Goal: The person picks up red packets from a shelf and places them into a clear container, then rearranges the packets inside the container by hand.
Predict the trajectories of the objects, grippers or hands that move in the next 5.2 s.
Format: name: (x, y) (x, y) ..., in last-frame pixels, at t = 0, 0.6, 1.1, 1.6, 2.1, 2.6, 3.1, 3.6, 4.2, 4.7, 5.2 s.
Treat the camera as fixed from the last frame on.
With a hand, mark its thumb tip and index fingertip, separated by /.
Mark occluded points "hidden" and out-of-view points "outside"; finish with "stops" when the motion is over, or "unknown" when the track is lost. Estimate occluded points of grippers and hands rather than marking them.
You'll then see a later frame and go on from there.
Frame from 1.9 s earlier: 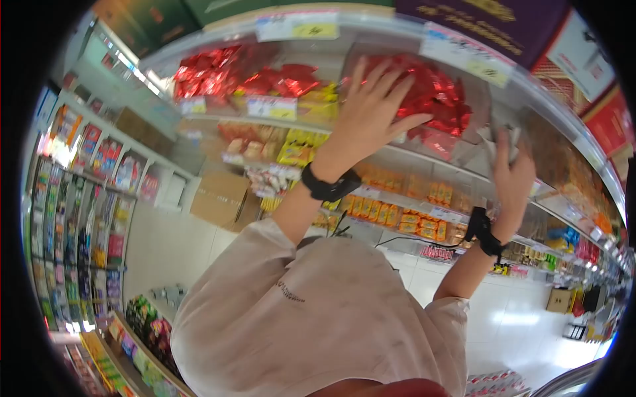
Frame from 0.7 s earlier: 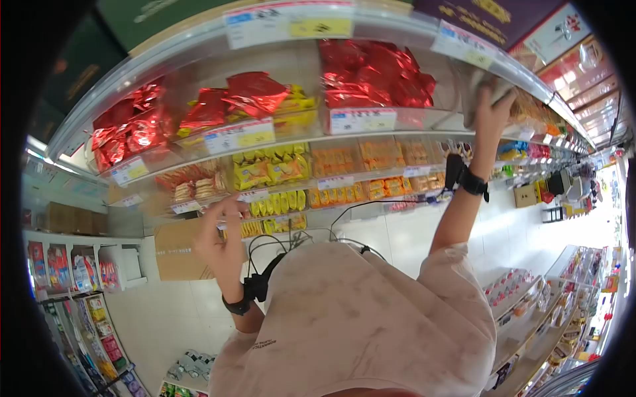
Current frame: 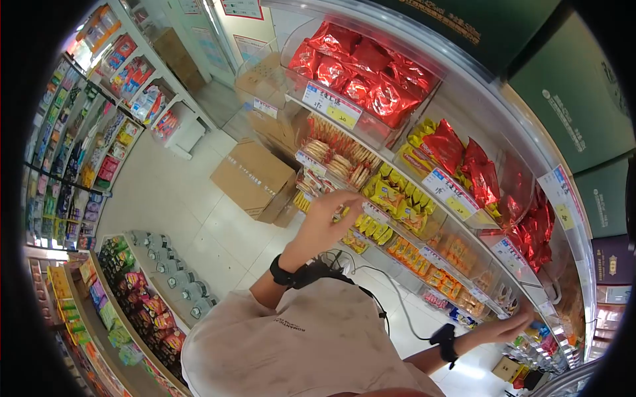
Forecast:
red foil packet: hidden hidden (383, 93) (188, 165) (191, 111) (193, 94) (199, 78) (208, 71) (214, 79) stops
red foil packet: hidden hidden hidden hidden (291, 54) (290, 49) (272, 27) (213, 74) (215, 75) (210, 79) (214, 82)
left hand: (357, 211)/(362, 201) (310, 229)/(309, 216) (194, 189)/(194, 179) (187, 171)/(201, 148) (191, 109)/(203, 97) (188, 89)/(204, 85) (195, 80)/(202, 73) (209, 70)/(223, 60) (217, 78)/(230, 65) (210, 90)/(222, 65) (216, 92)/(229, 70)
right hand: (528, 316)/(526, 299) (405, 197)/(412, 183) (372, 102)/(378, 80) (183, 164)/(188, 142) (298, 62)/(310, 53) (293, 60)/(305, 52) (271, 51)/(271, 39) (213, 78)/(221, 68) (217, 81)/(226, 75) (213, 81)/(217, 77) (221, 83)/(224, 80)

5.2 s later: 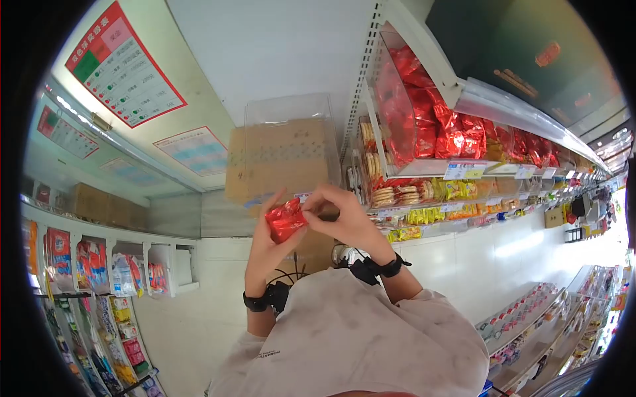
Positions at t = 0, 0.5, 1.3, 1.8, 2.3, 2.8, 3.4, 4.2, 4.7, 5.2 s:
red foil packet: (285, 220) (292, 224) (303, 225) (276, 221) (270, 222) (256, 223) (268, 218) (280, 225) (262, 217) (269, 222)
red foil packet: (286, 218) (292, 222) (303, 223) (277, 220) (271, 220) (270, 219) (269, 217) hidden hidden hidden
red foil packet: hidden hidden (452, 143) (451, 131) (300, 213) (260, 211) (307, 175) (276, 219) (261, 214) (268, 219)
left hand: (304, 229)/(282, 190) (309, 235)/(296, 199) (314, 227)/(306, 203) (287, 222)/(273, 199) (268, 208)/(269, 202) (256, 209)/(252, 194) (251, 205)/(265, 193) (274, 219)/(272, 202) (256, 212)/(255, 196) (265, 217)/(261, 201)
right hand: (308, 215)/(309, 209) (315, 223)/(314, 216) (318, 209)/(320, 205) (446, 127)/(463, 107) (315, 234)/(299, 219) (275, 246)/(270, 215) (316, 197)/(326, 159) (294, 207)/(299, 183) (458, 136)/(487, 131) (445, 141)/(485, 128)

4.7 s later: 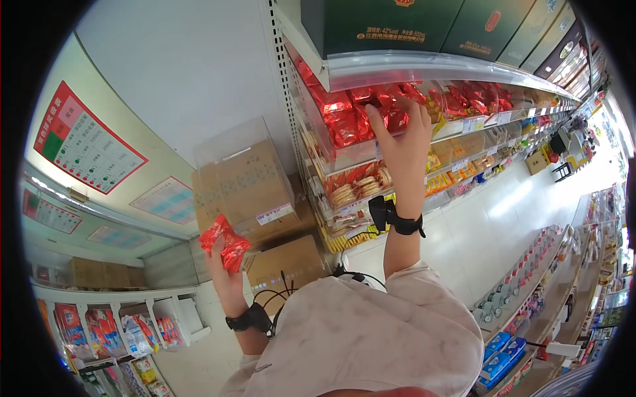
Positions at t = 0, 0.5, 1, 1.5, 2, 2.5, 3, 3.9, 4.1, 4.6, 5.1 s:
red foil packet: (225, 243) (230, 246) (231, 246) (223, 245) (225, 243) (223, 241) (224, 243) (225, 240) (220, 235) (221, 173) (226, 169)
red foil packet: (395, 118) (386, 118) (375, 120) (367, 122) (255, 222) (224, 233) (225, 238) (227, 237) (222, 232) (222, 171) (227, 166)
left hand: (216, 240)/(215, 226) (223, 242)/(220, 229) (225, 241)/(221, 229) (223, 243)/(213, 232) (224, 241)/(214, 228) (226, 239)/(213, 228) (225, 238)/(212, 227) (225, 236)/(209, 224) (217, 232)/(209, 219) (226, 188)/(220, 185) (247, 205)/(245, 208)
right hand: (369, 112)/(400, 97) (362, 122)/(400, 94) (360, 127)/(385, 98) (354, 133)/(378, 107) (264, 242)/(264, 202) (234, 245)/(236, 219) (241, 239)/(236, 218) (235, 259)/(230, 210) (228, 253)/(220, 213) (216, 175)/(221, 171) (218, 176)/(226, 170)

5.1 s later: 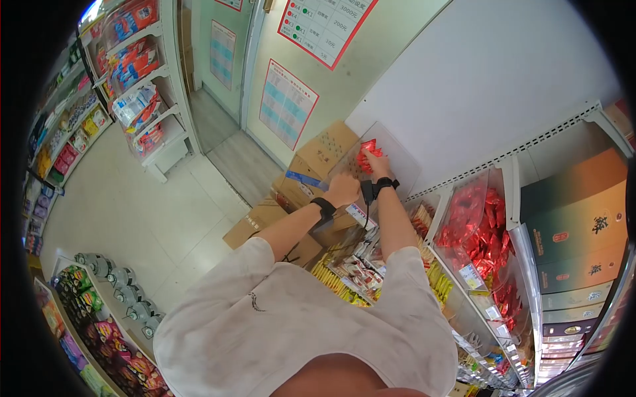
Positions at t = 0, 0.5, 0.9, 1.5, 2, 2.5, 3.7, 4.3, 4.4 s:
red foil packet: (369, 156) (362, 153) (366, 145) (366, 147) (362, 142) (361, 144) (363, 150) (364, 160) (366, 160)
left hand: (356, 189)/(351, 188) (359, 179)/(355, 170) (355, 168)/(353, 148) (362, 182)/(357, 178) (360, 183)/(354, 180) (357, 181)/(352, 179) (354, 181)/(349, 180) (360, 176)/(352, 158) (360, 174)/(350, 166)
right hand: (362, 151)/(366, 156) (367, 151)/(372, 153) (368, 151)/(370, 151) (363, 151)/(368, 142) (363, 146)/(373, 142) (364, 148)/(370, 143) (368, 148)/(374, 150) (369, 148)/(370, 153) (370, 152)/(369, 158)

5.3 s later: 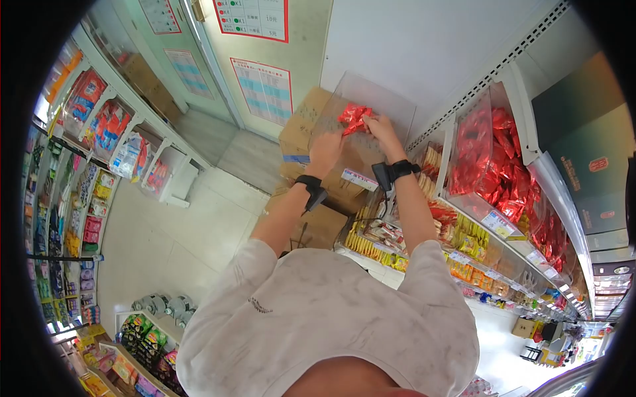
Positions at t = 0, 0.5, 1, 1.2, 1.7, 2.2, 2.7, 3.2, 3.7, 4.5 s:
red foil packet: (353, 119) (351, 121) (355, 115) (352, 113) (345, 109) (348, 105) (349, 106) (351, 107) (358, 111) (353, 107)
left hand: (344, 138)/(339, 140) (343, 130)/(339, 129) (349, 110)/(344, 113) (345, 116)/(340, 113) (345, 117)/(337, 107) (353, 130)/(346, 103) (351, 129)/(349, 105) (355, 123)/(339, 96) (353, 119)/(346, 108) (353, 114)/(357, 97)
right hand: (363, 115)/(365, 126) (366, 113)/(365, 117) (376, 114)/(371, 118) (373, 113)/(369, 119) (362, 112)/(368, 106) (363, 109)/(373, 107) (358, 112)/(368, 103) (356, 117)/(363, 112) (356, 117)/(362, 113) (365, 113)/(368, 113)

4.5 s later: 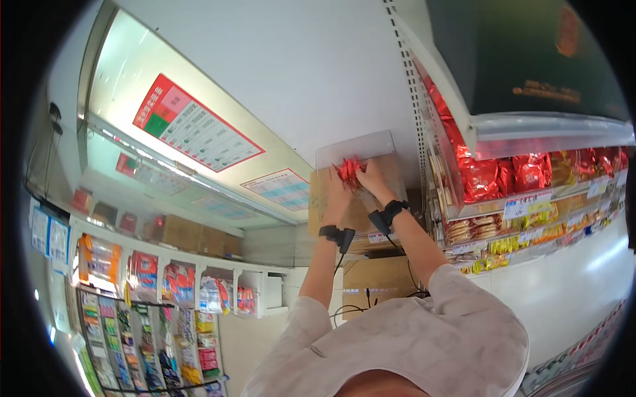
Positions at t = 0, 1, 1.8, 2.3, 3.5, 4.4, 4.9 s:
red foil packet: (355, 170) (350, 169) (352, 172) (359, 173) (372, 174) stops
red foil packet: hidden hidden hidden hidden (513, 166) (369, 294) (334, 267)
left hand: (345, 180)/(337, 165) (358, 193)/(356, 170) (355, 202)/(353, 186) (361, 210)/(358, 206) (357, 206)/(355, 202) (320, 264)/(371, 263) (335, 268)/(334, 249)
right hand: (357, 169)/(361, 165) (353, 167)/(356, 171) (353, 178)/(349, 164) (359, 166)/(361, 164) (508, 194)/(520, 170) (395, 306)/(370, 278) (488, 162)/(499, 140)

